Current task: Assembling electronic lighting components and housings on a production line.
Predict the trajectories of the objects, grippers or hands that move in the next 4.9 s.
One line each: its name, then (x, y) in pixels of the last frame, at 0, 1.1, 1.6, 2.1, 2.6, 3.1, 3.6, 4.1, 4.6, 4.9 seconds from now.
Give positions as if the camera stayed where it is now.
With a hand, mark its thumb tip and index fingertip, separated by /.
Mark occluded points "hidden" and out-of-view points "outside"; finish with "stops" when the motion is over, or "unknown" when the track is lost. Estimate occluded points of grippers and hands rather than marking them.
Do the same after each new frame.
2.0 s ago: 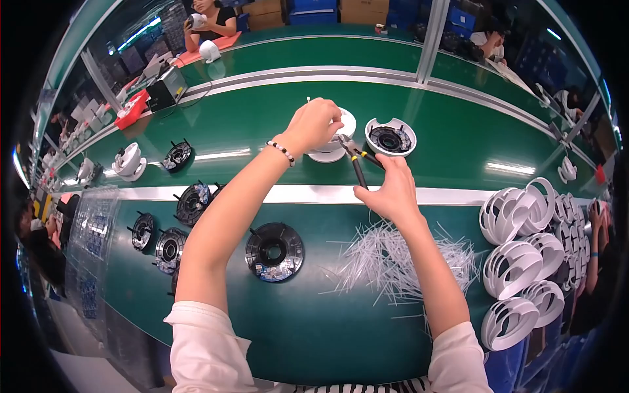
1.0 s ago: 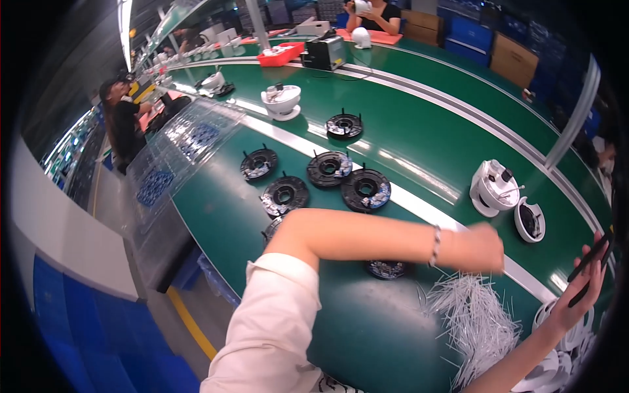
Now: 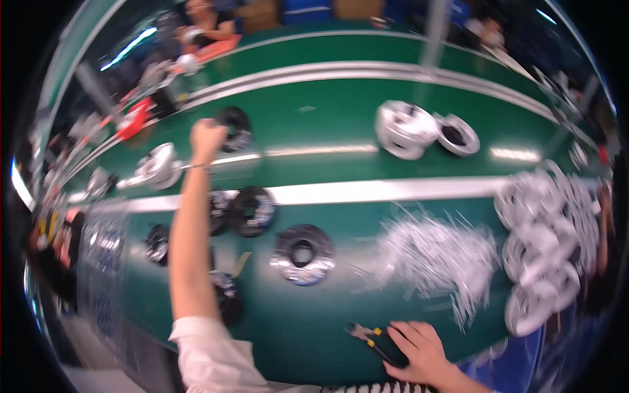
black disc with circuit board: (232, 130) (438, 233) (409, 222) (390, 212) (436, 229) (433, 252) (439, 262) (441, 266) (419, 207) (371, 150)
white plastic ring cover: hidden (460, 333) (407, 317) (397, 311) (464, 240) (434, 254) (438, 265) (440, 272) (425, 206) (374, 151)
left hand: (226, 129)/(224, 125) (412, 238)/(411, 211) (418, 213)/(417, 192) (406, 204)/(394, 176) (427, 249)/(420, 201) (403, 207)/(431, 223) (387, 202)/(445, 227) (430, 254)/(438, 257) (390, 171)/(401, 175) (356, 126)/(360, 128)
right hand: (390, 360)/(393, 328) (496, 304)/(501, 296) (412, 337)/(439, 283) (394, 343)/(419, 275) (448, 280)/(491, 207) (408, 302)/(464, 217) (421, 308)/(463, 218) (411, 300)/(470, 236) (405, 339)/(436, 286) (403, 372)/(395, 322)

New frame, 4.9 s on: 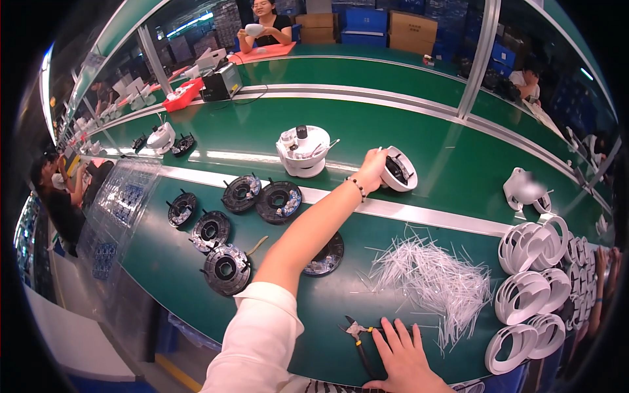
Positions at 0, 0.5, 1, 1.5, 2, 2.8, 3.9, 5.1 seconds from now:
black and yellow cutting pliers: (362, 339) (397, 316) (386, 186) (372, 176) (385, 181) (405, 339) hidden (391, 321)
black disc with circuit board: (396, 169) (442, 179) stops
white plastic ring cover: (398, 170) (442, 180) stops
left hand: (389, 149)/(391, 151) (360, 152)/(360, 138) (354, 149)/(346, 147) (361, 150)/(352, 147) (377, 153)/(369, 151) (382, 233)/(393, 226) (348, 296)/(350, 294) (337, 294)/(347, 289)
right hand: (376, 383)/(382, 330) (398, 358)/(415, 308) (382, 220)/(411, 172) (376, 209)/(395, 153) (388, 212)/(403, 163) (403, 382)/(441, 320) (392, 326)/(387, 324) (369, 360)/(373, 327)

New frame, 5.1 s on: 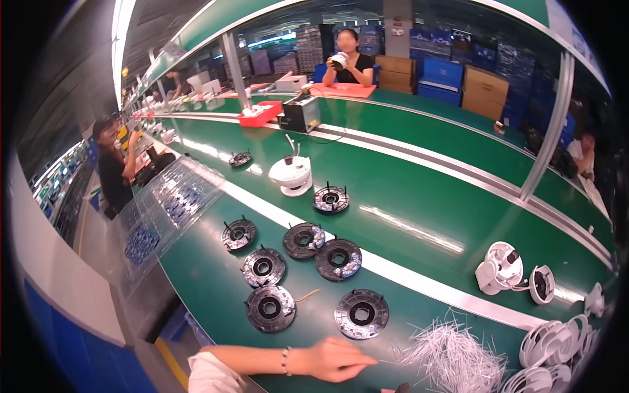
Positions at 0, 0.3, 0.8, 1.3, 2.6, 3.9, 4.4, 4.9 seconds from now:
black and yellow cutting pliers: (401, 388) outside outside outside outside (489, 294) (490, 301) (459, 391)
black disc with circuit board: (331, 199) (331, 199) (359, 204) (315, 224) (210, 254) stops
white dome housing with wires: (291, 175) (291, 175) (291, 175) (291, 175) (291, 175) (454, 279) (469, 289) (473, 254)
left hand: (363, 357)/(375, 355) (358, 208)/(360, 191) (364, 220)/(354, 200) (309, 227)/(315, 220) (260, 205)/(252, 195) (423, 296)/(442, 255) (434, 298)/(455, 257) (484, 262)/(470, 228)
right hand: outside/(384, 389) outside/(373, 391) outside outside outside/(379, 391) (487, 321)/(510, 287) (486, 324)/(503, 297) outside/(464, 378)

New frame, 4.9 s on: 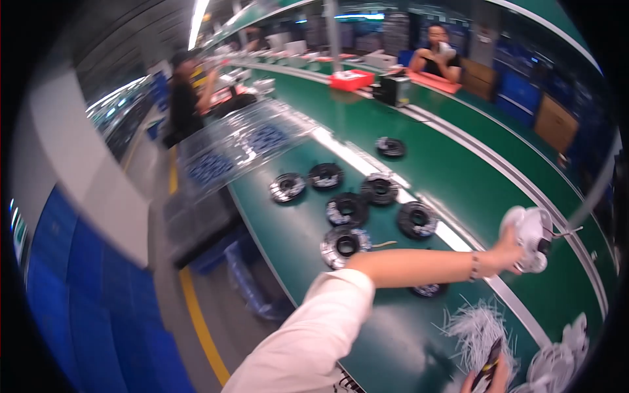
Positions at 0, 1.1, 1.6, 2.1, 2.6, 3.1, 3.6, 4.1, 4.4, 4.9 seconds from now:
black and yellow cutting pliers: (486, 371) (382, 365) (394, 368) stops
white dome housing with wires: (527, 239) (556, 268) stops
black disc with circuit board: (429, 287) (429, 287) (429, 287) (429, 287) (440, 274) (503, 281) (517, 289) (501, 288) (498, 295) (514, 279)
white plastic ring cover: hidden outside outside hidden (409, 371) (410, 366) (516, 291) (494, 291) (493, 296) (512, 279)
left hand: (531, 253)/(524, 222) (316, 50)/(319, 37) (449, 175)/(465, 160) (441, 238)/(451, 228) (436, 264)/(445, 252) (496, 271)/(499, 261) (508, 260)/(520, 267) (498, 257)/(514, 274) (494, 241)/(516, 281) (513, 249)/(523, 267)
right hand: (474, 374)/(496, 357) (369, 385)/(386, 363) unknown

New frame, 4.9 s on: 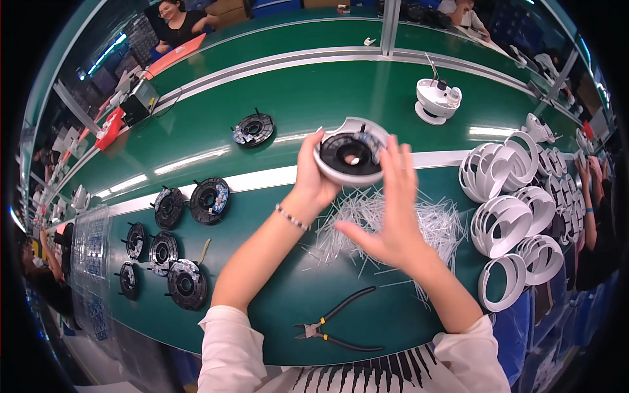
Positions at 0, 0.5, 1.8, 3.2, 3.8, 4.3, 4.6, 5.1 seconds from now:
black disc with circuit board: (351, 154) (336, 121) (450, 118) stops
white plastic ring cover: (352, 153) (336, 122) (450, 119) stops
black disc with circuit board: (254, 130) (254, 130) (291, 126) (348, 163) (345, 175) (351, 190) (361, 194) (388, 169)
white plastic ring cover: (502, 282) (507, 277) (333, 304) (362, 160) (350, 175) (352, 192) (362, 194) (397, 168)
left hand: (321, 130)/(352, 133) (306, 100)/(303, 104) (285, 137)/(281, 122) (313, 153)/(359, 146) (320, 138)/(358, 141) (292, 131)/(372, 146) (328, 160)/(371, 160) (296, 133)/(327, 133)
right hand: (344, 222)/(387, 150) (526, 282)/(533, 264) (337, 340)/(333, 269) (347, 196)/(407, 120) (342, 227)/(386, 121) (359, 244)/(373, 130) (353, 241)/(391, 136) (373, 270)/(423, 196)

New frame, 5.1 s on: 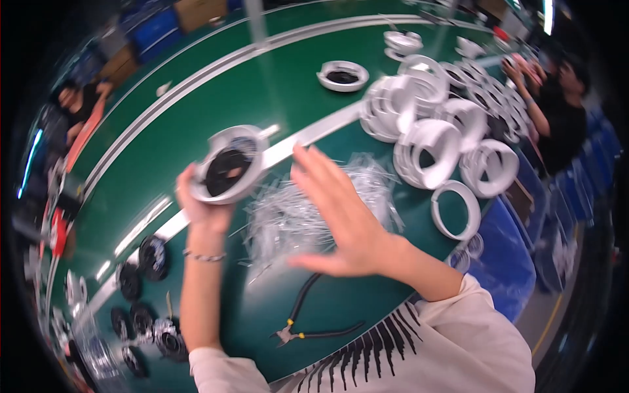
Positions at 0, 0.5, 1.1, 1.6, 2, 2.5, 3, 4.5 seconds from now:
black disc with circuit board: (226, 170) (215, 142) (169, 174) stops
white plastic ring cover: (230, 165) (217, 142) (170, 175) stops
black disc with circuit board: (152, 257) (152, 257) (156, 259) (162, 239) (186, 192) (222, 211) (207, 200) (195, 160)
white plastic ring cover: (455, 210) (453, 210) (376, 272) (301, 302) (286, 233) (242, 190) (243, 191) (208, 155)
left hand: (191, 165)/(218, 151) (191, 146)/(189, 144) (159, 254)/(151, 234) (176, 216)/(171, 202) (196, 164)/(194, 155) (214, 192)/(241, 176) (196, 179)/(225, 157) (180, 149)/(190, 150)
right hand: (296, 258)/(296, 172) (460, 196)/(456, 181) (383, 232)/(375, 223) (321, 337)/(277, 276) (288, 283)/(274, 194) (245, 247)/(237, 137) (247, 244)/(238, 127) (452, 136)/(443, 123)

